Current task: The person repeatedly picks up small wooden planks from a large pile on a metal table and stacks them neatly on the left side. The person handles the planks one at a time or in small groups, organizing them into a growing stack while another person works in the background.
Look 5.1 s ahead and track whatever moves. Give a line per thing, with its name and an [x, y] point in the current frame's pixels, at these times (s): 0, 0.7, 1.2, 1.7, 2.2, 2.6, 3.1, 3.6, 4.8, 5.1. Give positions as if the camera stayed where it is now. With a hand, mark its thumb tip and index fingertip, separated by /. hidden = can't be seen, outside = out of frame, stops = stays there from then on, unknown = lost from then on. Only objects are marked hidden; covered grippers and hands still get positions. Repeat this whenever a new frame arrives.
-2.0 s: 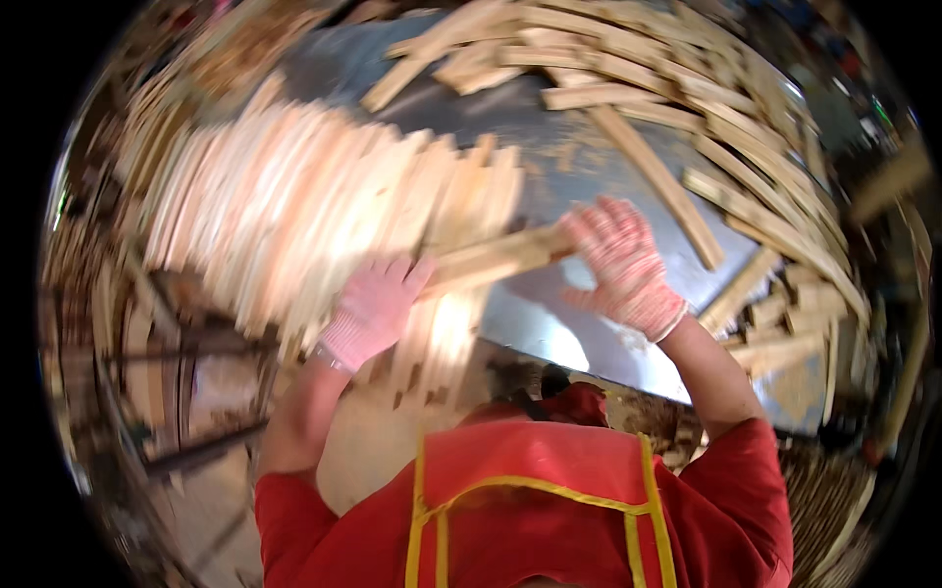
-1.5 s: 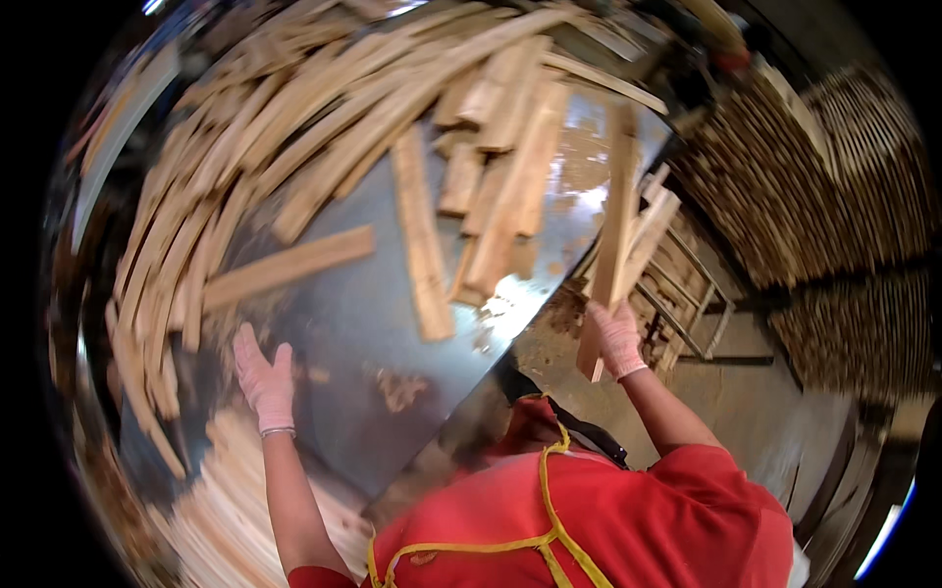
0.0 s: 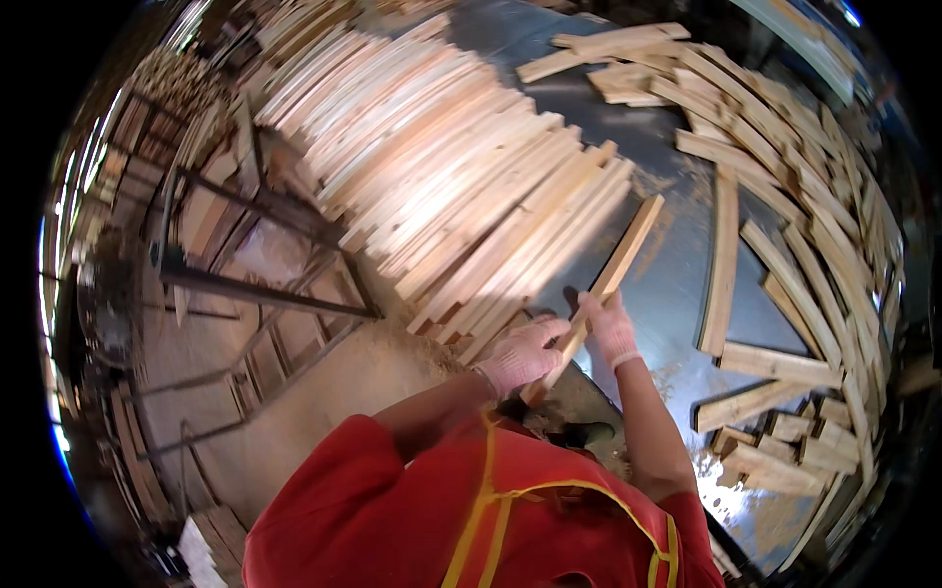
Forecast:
tan wooden plank: [723, 262] [723, 262] [723, 262] [723, 262] [723, 262] [673, 196] [575, 177] [537, 191] [512, 195] [512, 195]
bundle of wooden planks: [530, 250] [576, 268] [650, 179] [462, 177] [470, 175] [484, 162] [484, 162] [484, 162] hidden hidden
wooden plank: hidden hidden hidden hidden hidden [746, 225] [713, 227] [669, 213] [634, 158] [603, 181]
left hand: [557, 353]/[565, 317] [515, 261]/[496, 261] [637, 182]/[596, 130] [418, 163]/[428, 132] [418, 153]/[426, 115] [519, 243]/[529, 202] [566, 242]/[555, 197] [514, 223]/[527, 210] [457, 240]/[461, 210] [484, 241]/[480, 201]
right hand: [578, 296]/[592, 289] [616, 256]/[626, 258] [682, 199]/[679, 198] [501, 197]/[528, 177] [441, 205]/[453, 199] [669, 231]/[695, 218] [707, 240]/[733, 213] [653, 244]/[675, 220] [689, 207]/[675, 220] [610, 268]/[601, 275]

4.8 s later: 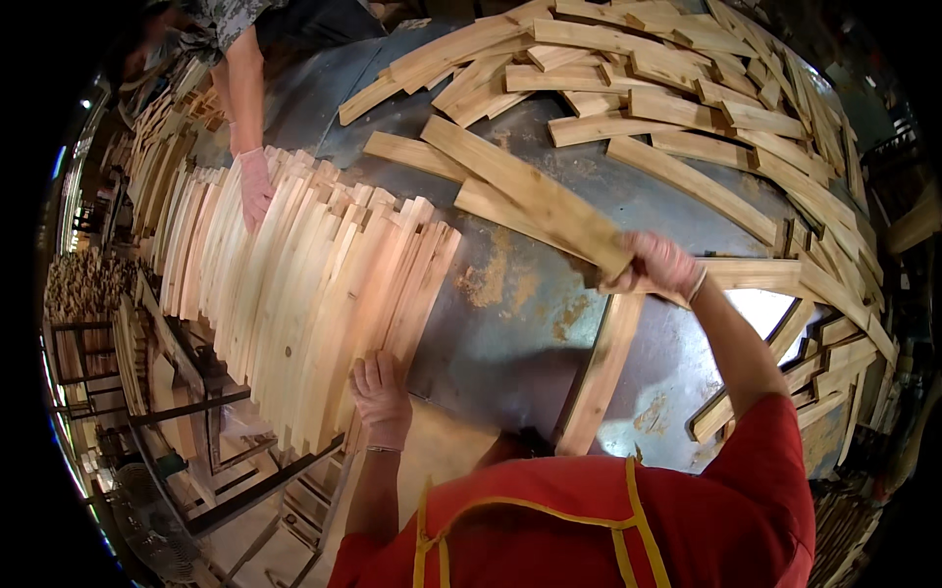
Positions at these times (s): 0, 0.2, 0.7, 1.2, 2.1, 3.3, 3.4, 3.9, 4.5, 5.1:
pinkish wooden plank: [601, 370] [601, 370] [601, 370] [601, 370] [608, 368] [448, 302] [445, 300] [443, 313] [443, 313] hidden
wooden plank: [530, 198] [507, 249] [449, 304] [441, 318] hidden hidden hidden hidden hidden hidden
cracked wooden plank: [442, 162] [442, 162] [442, 162] [442, 162] [442, 162] [442, 162] [442, 162] [467, 192] [544, 348] [524, 298]
wooden plank: [714, 275] [714, 275] [621, 285] [645, 291] hidden hidden hidden hidden hidden hidden
left hand: [397, 376]/[383, 353] [421, 370]/[394, 336] [434, 393]/[416, 364] [413, 393]/[405, 371] [340, 367]/[316, 332] [443, 366]/[422, 333] [439, 366]/[419, 331] [431, 369]/[424, 334] [466, 384]/[454, 351] [488, 382]/[469, 363]
right hand: [618, 238]/[606, 250] [557, 357]/[551, 352] [593, 303]/[595, 259] [629, 263]/[661, 228] [600, 309]/[620, 280] [443, 372]/[454, 357] [460, 333]/[465, 319] [565, 231]/[550, 229] [547, 407]/[525, 376] [747, 301]/[764, 272]

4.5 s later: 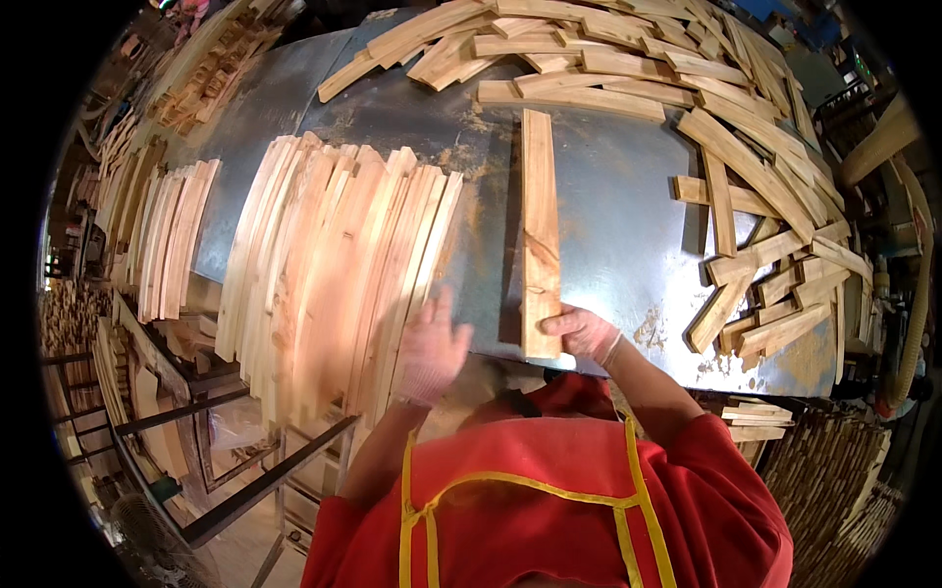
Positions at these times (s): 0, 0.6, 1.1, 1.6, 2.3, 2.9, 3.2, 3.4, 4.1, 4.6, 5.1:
cracked wooden plank: [540, 232] [505, 222] [308, 254] [461, 220] hidden hidden hidden hidden hidden hidden hidden
wooden plank: [748, 169] [736, 186] [510, 279] hidden hidden hidden hidden hidden hidden hidden hidden
wooden plank: hidden hidden hidden [748, 191] [717, 181] [632, 236] [483, 261] [454, 254] [468, 264] [468, 264] hidden
pale wooden plank: hidden hidden hidden [790, 277] [790, 277] [790, 277] [790, 277] [790, 277] [767, 281] [726, 279] [746, 290]
left hand: [460, 325]/[444, 293] [480, 323]/[459, 309] [323, 363]/[307, 351] [451, 336]/[453, 307] [580, 328]/[568, 303] [570, 304]/[553, 283] [480, 312]/[458, 294] [432, 327]/[409, 284] [665, 291]/[676, 236] [647, 365]/[653, 331] [648, 304]/[655, 265]
right hand: [545, 326]/[517, 307] [712, 226]/[723, 198] [538, 330]/[538, 297] [458, 379]/[437, 352] [725, 231]/[736, 209] [597, 299]/[634, 260] [603, 309]/[605, 281] [718, 281]/[718, 247] [736, 278]/[734, 261] [679, 326]/[684, 309] [688, 373]/[706, 352]

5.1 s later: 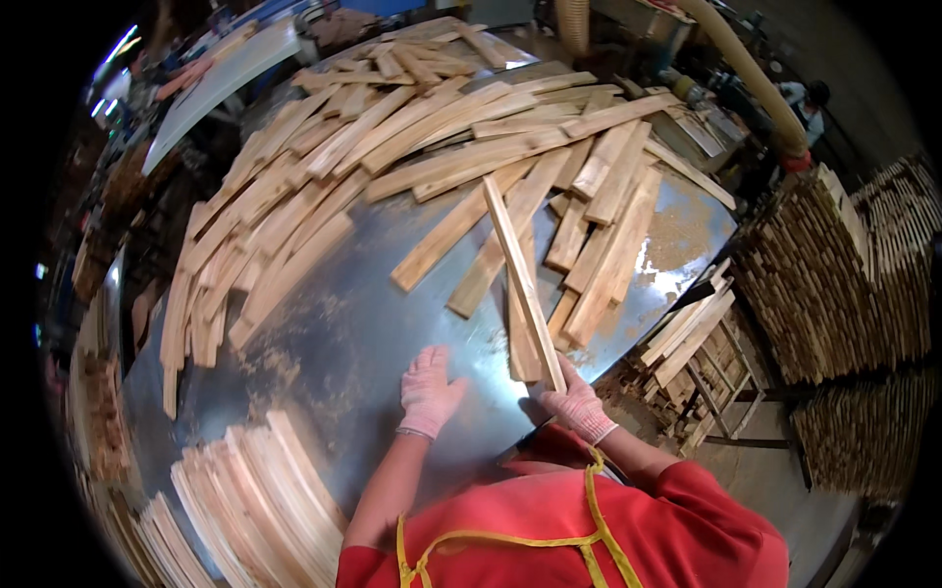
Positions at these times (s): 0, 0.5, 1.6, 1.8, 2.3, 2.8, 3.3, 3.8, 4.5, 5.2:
pale wooden plank: [524, 282] [610, 221] hidden hidden hidden hidden hidden hidden hidden hidden
wooden plank: [508, 235] [516, 247] [470, 464] [448, 420] [446, 407] [328, 480] [316, 468] hidden hidden hidden
tan wooden plank: [464, 162] [464, 162] [464, 162] [464, 162] [373, 305] [340, 423] hidden hidden hidden hidden
pale wooden plank: [493, 165] [493, 165] [487, 275] [494, 244] hidden hidden hidden hidden hidden hidden
wooden plank: hidden hidden hidden hidden hidden [582, 157] [582, 157] [574, 156] [310, 437] hidden
left hand: [460, 381]/[439, 346] [502, 327]/[483, 298] [433, 540]/[425, 531] [428, 522]/[419, 514] [432, 529]/[422, 524] [395, 548]/[383, 545] [371, 528]/[335, 523] [446, 440]/[414, 407] [367, 504]/[363, 500] outside
right hand: [544, 397]/[550, 358] [649, 314]/[661, 276] [489, 365]/[484, 343] [493, 337]/[488, 312] [362, 286]/[373, 238] [358, 439]/[349, 414] [415, 334]/[414, 329] [530, 202]/[525, 206] [452, 450]/[429, 435] [443, 408]/[436, 391]

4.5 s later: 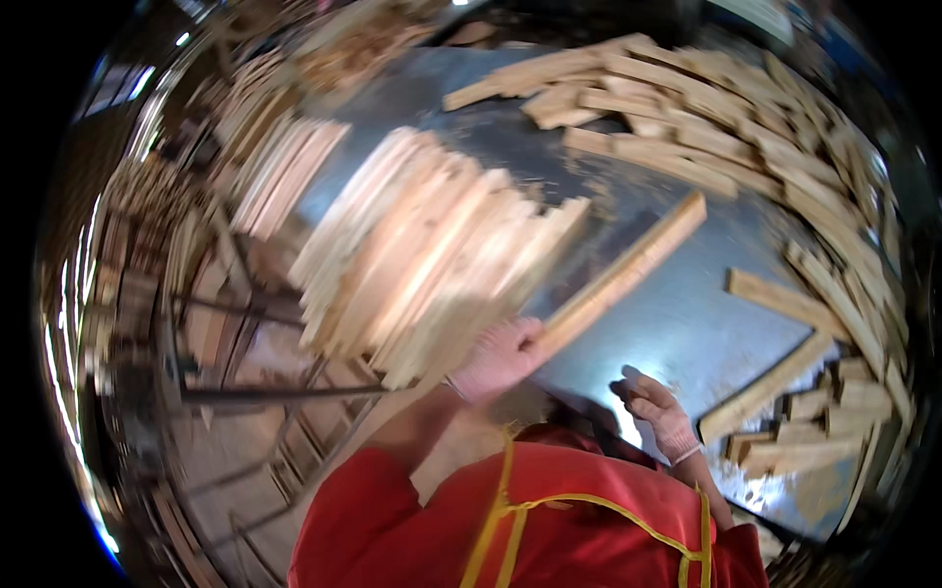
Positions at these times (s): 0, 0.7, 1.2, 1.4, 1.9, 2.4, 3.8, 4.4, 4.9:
orange-brown wooden plank: [787, 304] [787, 304] [781, 309] [749, 334] [673, 314] [617, 298] hidden hidden hidden
wooden plank: [765, 387] [765, 387] [765, 387] [765, 387] [765, 387] [765, 387] [760, 378] [551, 300] hidden
pale knotty wooden plank: [845, 299] [845, 299] [845, 299] [845, 299] [836, 322] [621, 314] hidden hidden hidden
wooden plank: hidden [799, 451] [799, 451] [799, 451] [799, 451] [799, 451] [766, 452] [742, 427] [747, 556]
left hand: [539, 349]/[537, 341] [344, 308]/[326, 270] [617, 376]/[637, 325] [651, 373]/[672, 321] [638, 353]/[633, 325] [570, 352]/[558, 328] [693, 411]/[709, 373] [488, 379]/[489, 338] [658, 427]/[701, 389]
right hand: [629, 405]/[625, 374] [655, 376]/[658, 360] [751, 312]/[754, 297] [742, 322]/[746, 290] [791, 301]/[793, 274] [589, 323]/[611, 325] [804, 458]/[806, 449] [776, 429]/[779, 423] [749, 552]/[752, 550]

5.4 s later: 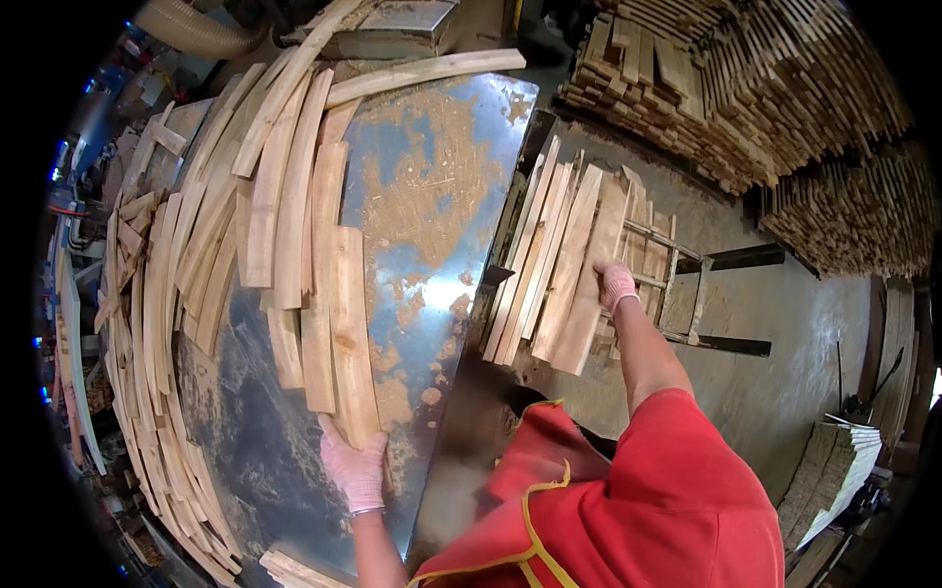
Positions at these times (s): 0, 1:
wooden plank: [592, 272] [571, 304]
wooden plank: [352, 338] [425, 405]
left hand: [380, 441]/[318, 416] [448, 532]/[402, 522]
right hand: [596, 275]/[601, 270] [424, 494]/[423, 490]

